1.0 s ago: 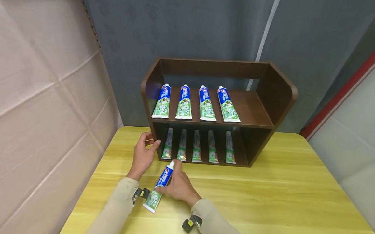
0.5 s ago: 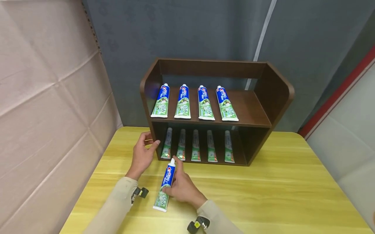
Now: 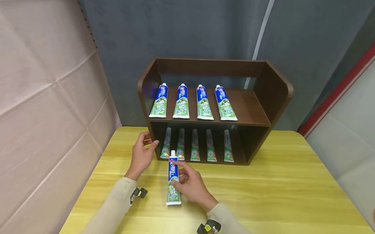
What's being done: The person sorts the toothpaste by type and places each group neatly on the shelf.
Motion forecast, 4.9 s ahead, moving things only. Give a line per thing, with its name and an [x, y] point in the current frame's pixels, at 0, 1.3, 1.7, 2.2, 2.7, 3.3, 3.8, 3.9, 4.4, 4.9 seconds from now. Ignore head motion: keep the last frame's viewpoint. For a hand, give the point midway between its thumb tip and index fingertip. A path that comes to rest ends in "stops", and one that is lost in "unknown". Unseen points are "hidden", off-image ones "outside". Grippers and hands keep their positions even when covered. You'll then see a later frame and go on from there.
blue and green Crest toothpaste tube: [173, 178] [203, 172] [214, 169] [224, 161] [238, 144] [245, 119] [246, 104] [246, 101] [243, 103] [244, 103]
right hand: [171, 174] [201, 172] [211, 168] [223, 158] [239, 139] [246, 114] [247, 97] [247, 95] [242, 97] [245, 98]

